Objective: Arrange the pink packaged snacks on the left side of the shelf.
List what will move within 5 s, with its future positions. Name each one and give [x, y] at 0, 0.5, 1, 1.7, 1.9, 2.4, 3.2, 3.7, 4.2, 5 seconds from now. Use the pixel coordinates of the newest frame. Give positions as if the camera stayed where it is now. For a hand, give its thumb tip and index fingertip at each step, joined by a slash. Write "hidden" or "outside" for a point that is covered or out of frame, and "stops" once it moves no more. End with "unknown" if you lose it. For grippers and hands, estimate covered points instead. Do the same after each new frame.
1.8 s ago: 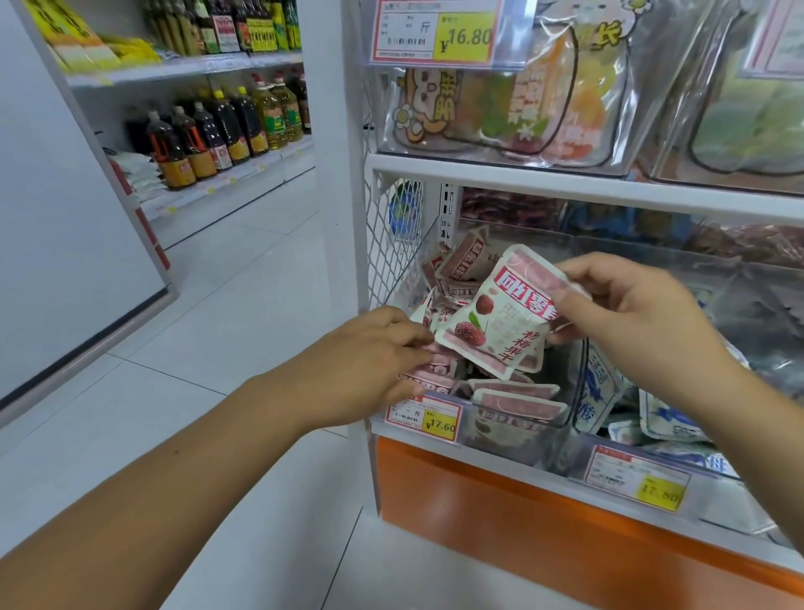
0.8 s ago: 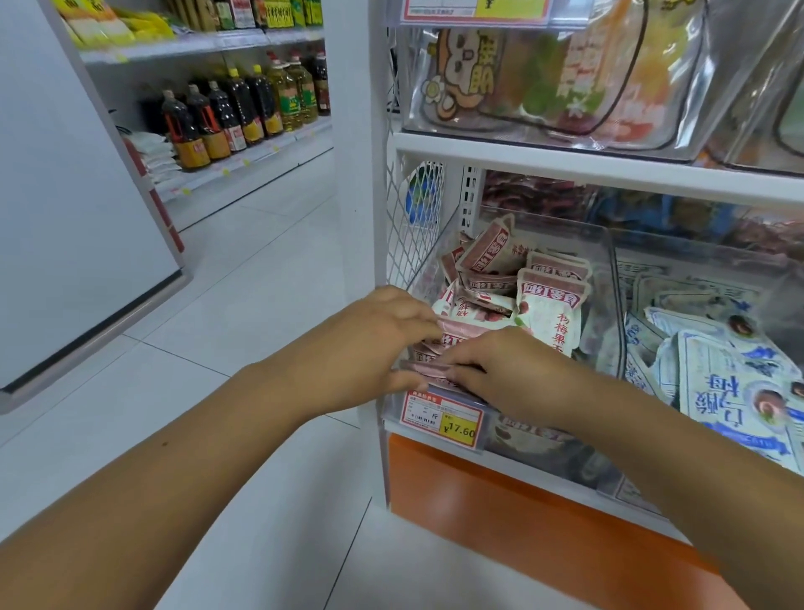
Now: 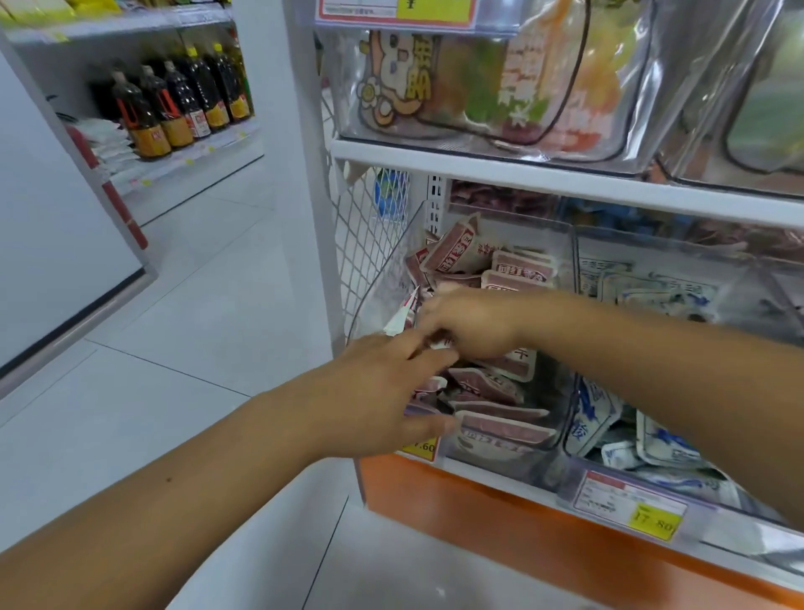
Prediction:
pink and white snack packet: hidden [437, 345] [440, 317] [432, 327] [435, 323] [438, 319] [472, 333] [406, 379] stops
left hand: [457, 418]/[468, 344] [446, 419]/[461, 388] [447, 417]/[462, 377] [451, 416]/[462, 354] [452, 419]/[459, 354] [417, 403]/[442, 359] [383, 400]/[396, 367] [383, 400]/[394, 337] [392, 394]/[399, 347] [393, 391]/[403, 363]
right hand: [442, 354]/[415, 354] [447, 375]/[408, 341] [461, 316]/[413, 294] [448, 344]/[441, 317] [444, 312]/[471, 313] [447, 290]/[443, 292] [507, 312]/[496, 304] [412, 373]/[407, 378] [425, 363]/[409, 369] [446, 363]/[430, 344]

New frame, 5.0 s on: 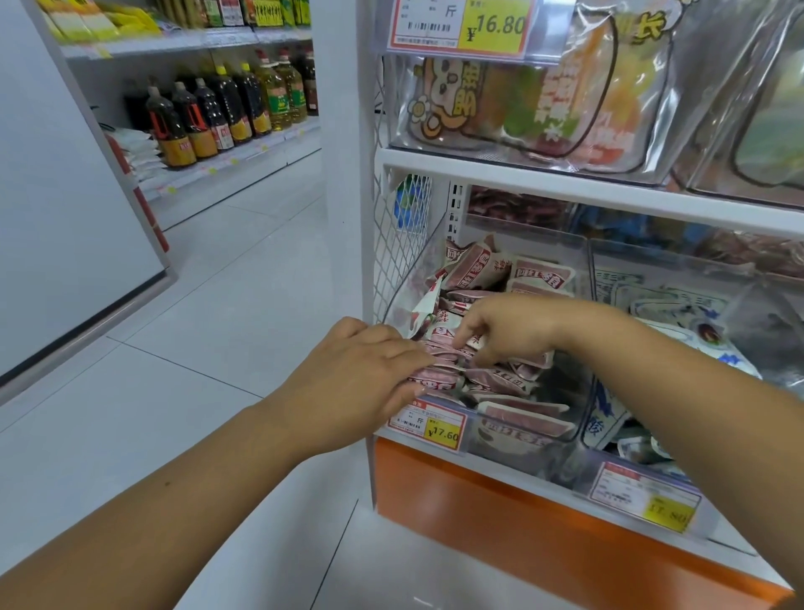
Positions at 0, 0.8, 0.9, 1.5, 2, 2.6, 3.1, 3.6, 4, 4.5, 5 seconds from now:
pink and white snack packet: [446, 335] [434, 330] [431, 341] [445, 340] [445, 340] hidden hidden hidden hidden hidden hidden
pink and white snack packet: [541, 312] [541, 312] [541, 312] [541, 312] [541, 312] [541, 312] [541, 312] [541, 312] [541, 312] [527, 318] [531, 299]
left hand: [420, 381]/[428, 358] [418, 381]/[425, 356] [420, 383]/[425, 359] [475, 393]/[480, 378] [458, 398]/[476, 378] [489, 416]/[497, 374] [492, 414]/[492, 414] [500, 404]/[494, 364] [512, 405]/[521, 356] [509, 405]/[519, 365] [494, 362]/[484, 307]
right hand: [467, 361]/[451, 344] [442, 314]/[442, 315] [434, 334]/[431, 332] [512, 371]/[488, 359] [469, 395]/[472, 379] [516, 412]/[484, 388] [509, 398]/[515, 392] [518, 395]/[523, 395] [517, 356]/[491, 332] [538, 337]/[498, 308] [527, 316]/[536, 288]

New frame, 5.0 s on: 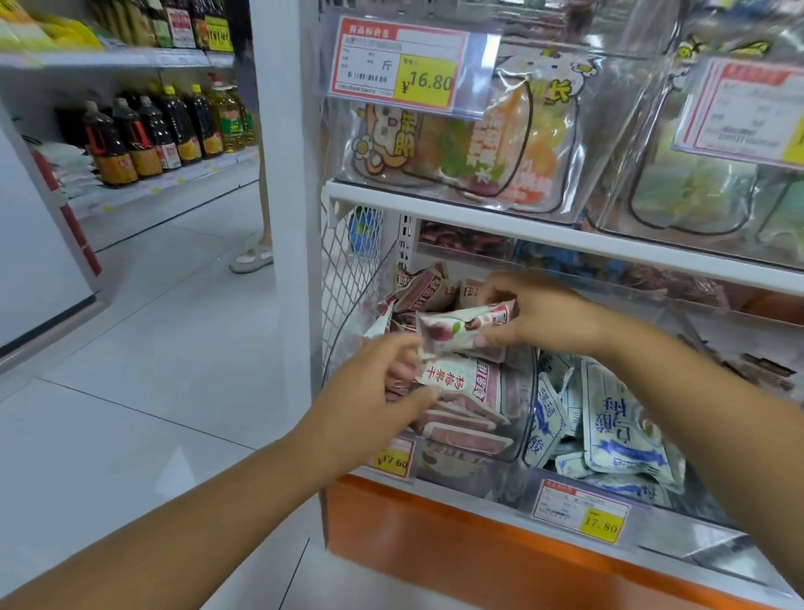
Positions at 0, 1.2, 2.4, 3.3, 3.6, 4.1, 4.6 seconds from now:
pink and white snack packet: [466, 327] [504, 404] [474, 387] [472, 394] [472, 394] hidden hidden
pink and white snack packet: [462, 382] [462, 382] [462, 382] [446, 354] [437, 339] [468, 329] [517, 348]
left hand: [440, 386]/[430, 332] [436, 402]/[457, 393] [471, 405]/[475, 350] [448, 407]/[465, 383] [447, 405]/[464, 376] [444, 353]/[452, 307] [442, 395]/[452, 359]
right hand: [471, 340]/[479, 314] [479, 402]/[507, 390] [485, 375]/[470, 389] [490, 391]/[451, 358] [461, 348]/[455, 352] [501, 299]/[486, 294] [508, 344]/[520, 337]

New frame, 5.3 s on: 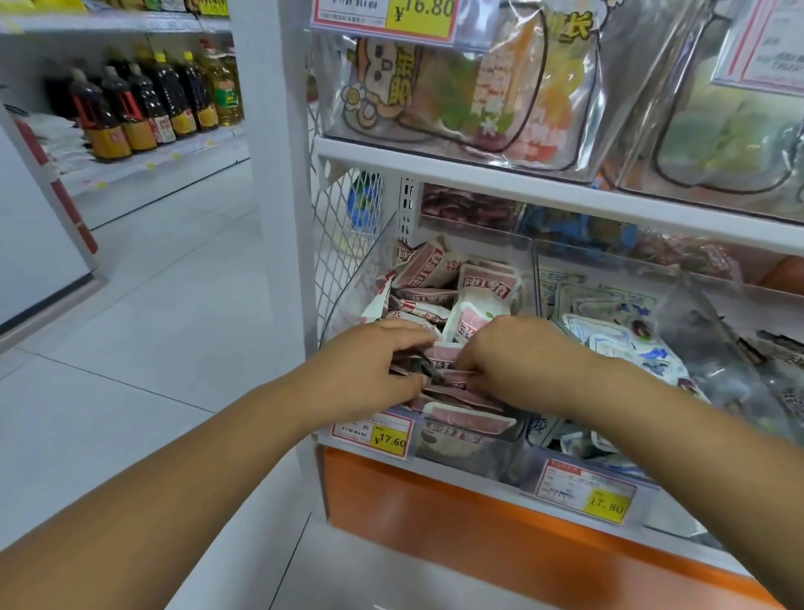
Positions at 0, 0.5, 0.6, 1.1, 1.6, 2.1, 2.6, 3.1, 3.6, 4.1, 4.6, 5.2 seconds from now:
pink and white snack packet: [450, 361] [481, 352] [481, 352] hidden hidden hidden hidden hidden hidden hidden hidden hidden
pink and white snack packet: [481, 302] [481, 302] [481, 302] [484, 318] [503, 292] [510, 327] [484, 335] [501, 370] [456, 356] [475, 338] [479, 345] [479, 345]
pink and white snack packet: hidden hidden hidden hidden hidden hidden hidden [480, 313] [480, 313] [480, 313] [480, 325] [490, 298]
left hand: [425, 376]/[443, 326] [480, 382]/[479, 312] [479, 376]/[481, 326] [476, 380]/[483, 353] [482, 354]/[469, 292] [506, 397]/[496, 288] [471, 335]/[474, 333] [438, 383]/[445, 341] [431, 357]/[446, 306] [490, 355]/[476, 283] [475, 375]/[483, 333] [464, 383]/[482, 332]
right hand: [469, 371]/[463, 372] [496, 336]/[473, 346] [493, 327]/[474, 343] [500, 315]/[460, 286] [510, 279]/[510, 233] [535, 334]/[531, 270] [508, 313]/[497, 309] [495, 382]/[514, 376] [472, 376]/[478, 382] [492, 344]/[493, 350] [481, 318]/[462, 302] [499, 291]/[470, 262]

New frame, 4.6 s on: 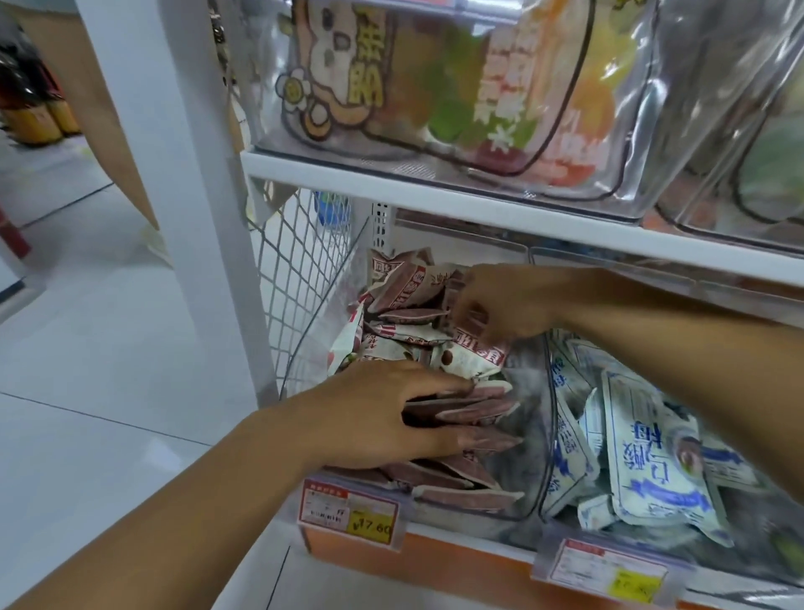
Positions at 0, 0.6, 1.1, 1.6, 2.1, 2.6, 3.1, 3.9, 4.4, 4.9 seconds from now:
pink and white snack packet: [472, 353] [484, 325] [476, 350] [471, 375] [471, 375] hidden hidden hidden hidden hidden
pink and white snack packet: [408, 333] [408, 333] [408, 333] [395, 335] [423, 312] [449, 342] [483, 408] [445, 391] [445, 391] hidden
pink and white snack packet: hidden hidden hidden hidden hidden hidden hidden [385, 370] [385, 346] [387, 384]
left hand: [474, 436]/[478, 372] [459, 437]/[477, 368] [469, 433]/[465, 351] [423, 421]/[433, 373] [414, 395]/[396, 316] [421, 386]/[429, 340] [415, 423]/[426, 378] [393, 456]/[387, 435] [386, 444]/[406, 394] [384, 443]/[401, 386]
right hand: [473, 344]/[450, 323] [493, 313]/[458, 278] [493, 336]/[442, 328] [415, 344]/[439, 345] [447, 298]/[451, 308] [468, 339]/[462, 288] [501, 388]/[527, 383] [393, 365]/[394, 365] [392, 328]/[392, 324] [409, 401]/[382, 376]

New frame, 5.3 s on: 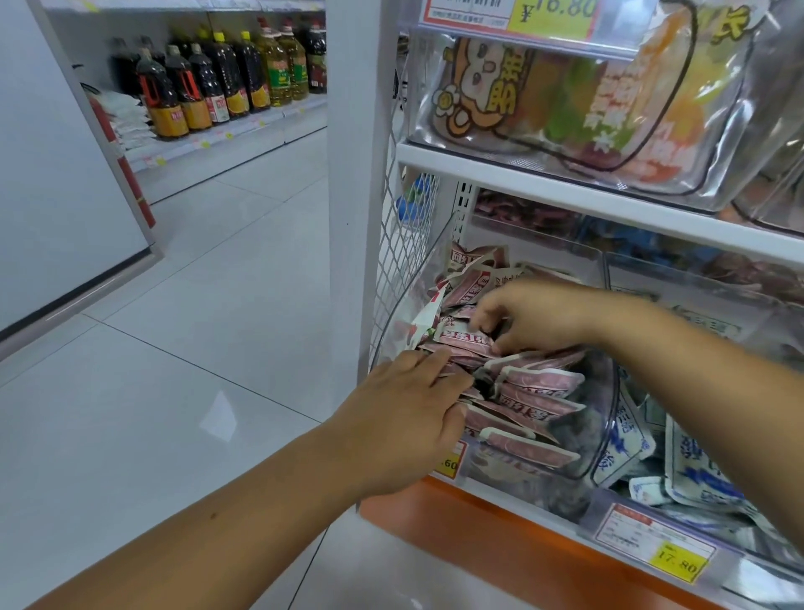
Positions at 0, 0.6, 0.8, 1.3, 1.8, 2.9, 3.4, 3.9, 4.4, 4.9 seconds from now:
pink and white snack packet: [464, 336] [472, 328] [480, 311] [481, 335] [497, 373] [450, 368] [445, 351] hidden hidden hidden
pink and white snack packet: [425, 317] [425, 317] [425, 317] [425, 317] [425, 317] [425, 317] [425, 317] [423, 329] [486, 347] [483, 340]
left hand: [464, 404]/[476, 364] [472, 400]/[481, 344] [471, 370]/[447, 277] [469, 349]/[488, 301] [435, 422]/[456, 387] [423, 427]/[439, 371] [432, 419]/[436, 364] [431, 413]/[438, 368] [484, 363]/[467, 280] [461, 350]/[434, 313]
right hand: [487, 354]/[466, 333] [485, 331]/[481, 330] [515, 301]/[497, 297] [510, 304]/[489, 292] [505, 374]/[465, 355] [456, 372]/[434, 339] [478, 300]/[463, 297] [433, 337]/[414, 318] [480, 326]/[481, 327] [515, 357]/[506, 324]

